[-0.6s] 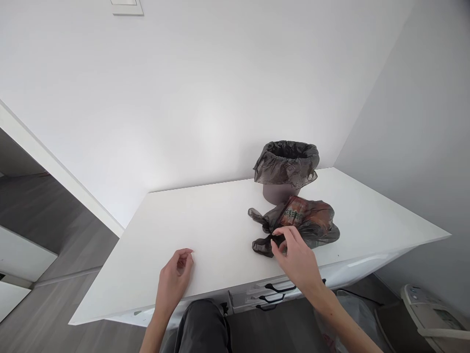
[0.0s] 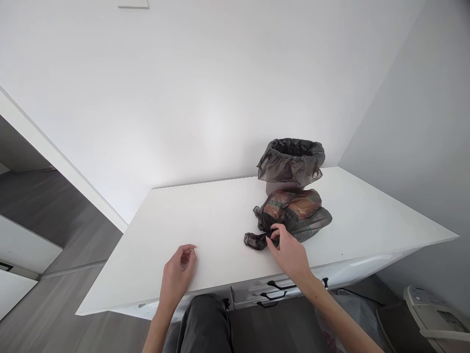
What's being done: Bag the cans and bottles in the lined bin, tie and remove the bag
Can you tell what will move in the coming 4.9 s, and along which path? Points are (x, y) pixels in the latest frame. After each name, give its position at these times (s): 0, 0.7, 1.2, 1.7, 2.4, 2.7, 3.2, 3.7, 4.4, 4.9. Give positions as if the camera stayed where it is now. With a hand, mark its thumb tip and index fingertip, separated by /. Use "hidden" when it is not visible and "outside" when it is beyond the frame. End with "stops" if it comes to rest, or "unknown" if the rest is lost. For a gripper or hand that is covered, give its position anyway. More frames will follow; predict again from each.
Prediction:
dark translucent plastic bag: (292, 215) (250, 225) (223, 238) (226, 235) (224, 243) (226, 245) (223, 250) (222, 245) (229, 242) (224, 242)
clear bottle with teal cap: hidden hidden hidden hidden hidden hidden (216, 278) (213, 265) (182, 233) (157, 207)
left hand: (195, 252)/(195, 251) (195, 252)/(195, 249) (193, 259)/(192, 252) (189, 254)/(190, 249) (186, 264)/(188, 246) (190, 266)/(186, 249) (208, 282)/(209, 279) (217, 268)/(210, 265) unknown
right hand: (270, 238)/(271, 230) (220, 259)/(218, 250) (206, 289)/(205, 280) (216, 261)/(218, 249) (254, 211)/(257, 218) (256, 219)/(257, 223) (257, 245)/(255, 250) (250, 246)/(249, 253) (257, 240)/(255, 245) (257, 238)/(254, 244)

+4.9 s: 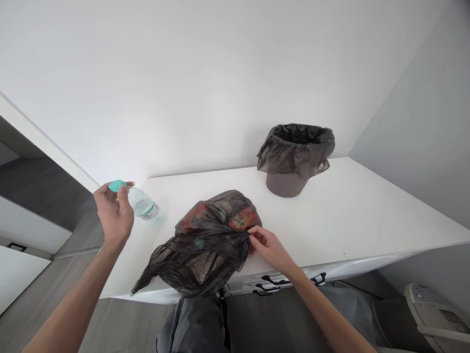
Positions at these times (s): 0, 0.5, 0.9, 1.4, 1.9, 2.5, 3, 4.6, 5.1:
clear bottle with teal cap: hidden hidden hidden (198, 247) (168, 234) (123, 216) (126, 219) stops
left hand: (123, 186)/(115, 184) (156, 231)/(151, 231) (199, 261)/(196, 262) (200, 246)/(188, 256) unknown
right hand: (249, 235)/(246, 241) (249, 235)/(246, 241) (251, 233)/(248, 238) (250, 234)/(248, 238) (250, 233)/(248, 238) (250, 233)/(248, 237) (255, 232)/(250, 236) (264, 221)/(261, 227) (265, 222)/(260, 227)

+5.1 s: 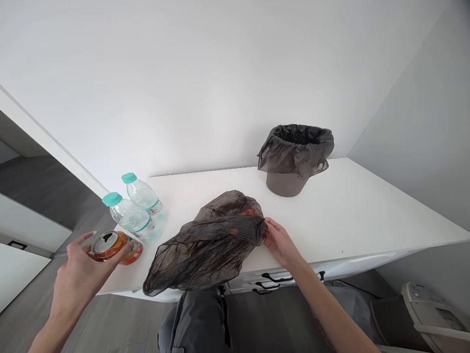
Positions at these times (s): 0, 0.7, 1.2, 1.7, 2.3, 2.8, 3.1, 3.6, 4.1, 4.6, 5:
dark translucent plastic bag: (210, 240) (218, 239) (217, 230) (222, 228) (223, 243) (224, 242) (223, 243) (223, 244) (228, 264) (209, 291) (220, 301)
orange soda can: (246, 218) (246, 218) (235, 231) (232, 231) (172, 211) stops
right hand: (265, 220)/(260, 225) (265, 221)/(262, 225) (266, 220)/(263, 224) (268, 218)/(266, 222) (276, 215)/(273, 218) (275, 214)/(272, 217) (274, 214)/(271, 217) (274, 216)/(271, 219) (268, 326)/(257, 306) (246, 231)/(246, 216) (268, 250)/(256, 245)

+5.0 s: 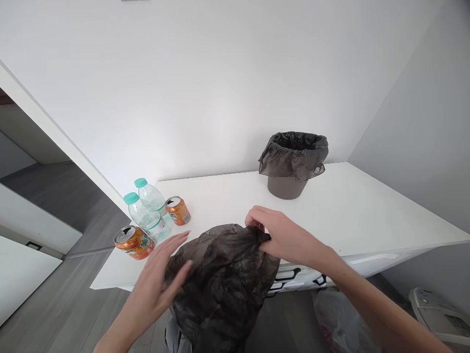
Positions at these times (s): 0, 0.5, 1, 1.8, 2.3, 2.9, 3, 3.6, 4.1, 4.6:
dark translucent plastic bag: (224, 282) (265, 262) (245, 250) (252, 240) (246, 246) (244, 248) (245, 248) (267, 270) (243, 256) (236, 255)
left hand: (181, 269)/(186, 242) (189, 261)/(185, 272) (190, 275)/(193, 256) (207, 266)/(216, 256) (193, 229)/(189, 216) (249, 245)/(246, 226) (241, 244)/(239, 225) (253, 259)/(255, 240) (239, 262)/(251, 240) (233, 293)/(240, 257)
right hand: (266, 242)/(255, 236) (297, 176)/(298, 163) (289, 204)/(289, 195) (305, 260)/(295, 236) (293, 232)/(301, 244) (287, 240)/(292, 239) (290, 243)/(296, 246) (312, 266)/(303, 261) (244, 238)/(235, 242) (229, 226)/(236, 217)

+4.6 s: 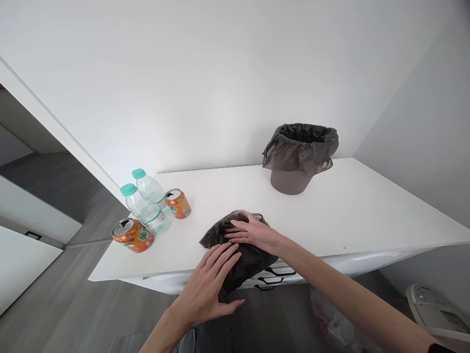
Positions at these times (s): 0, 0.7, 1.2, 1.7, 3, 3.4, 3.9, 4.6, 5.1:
dark translucent plastic bag: (239, 251) (234, 242) (233, 242) (232, 238) (307, 213) (319, 212) (317, 215) stops
left hand: (234, 289)/(242, 253) (211, 251)/(218, 239) (230, 245)/(235, 225) (223, 234)/(226, 218) (210, 227)/(210, 220) (213, 228)/(210, 219) (220, 235)/(216, 220) stops
right hand: (231, 220)/(238, 211) (256, 238)/(249, 230) (235, 236)/(224, 222) (234, 226)/(225, 218) (297, 222)/(288, 208) (305, 227)/(298, 208) (257, 242)/(250, 220) (239, 216)/(238, 202) (239, 213)/(238, 202)

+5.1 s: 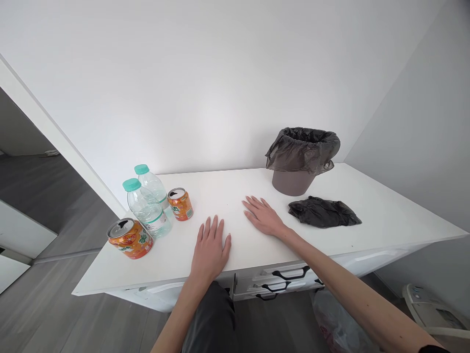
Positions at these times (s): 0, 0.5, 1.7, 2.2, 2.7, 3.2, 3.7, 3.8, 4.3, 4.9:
small mauve bin with dark liner: (300, 161) (300, 161) (300, 161) (294, 163) (289, 165) (259, 186) (241, 197) (240, 198) (244, 197) (244, 197)
left hand: (230, 237)/(225, 221) (229, 238)/(226, 221) (226, 237)/(223, 221) (224, 239)/(221, 223) (224, 239)/(221, 223) (225, 236)/(216, 220) (219, 238)/(217, 219) (218, 238)/(217, 218) (218, 239)/(218, 221) (167, 220)/(163, 199)
right hand: (245, 213)/(243, 202) (246, 213)/(243, 202) (249, 212)/(243, 202) (289, 146)/(290, 130) (292, 150)/(294, 146) (284, 171)/(283, 166) (262, 202)/(257, 194) (260, 201)/(256, 194) (306, 211)/(297, 209) (287, 221)/(284, 229)

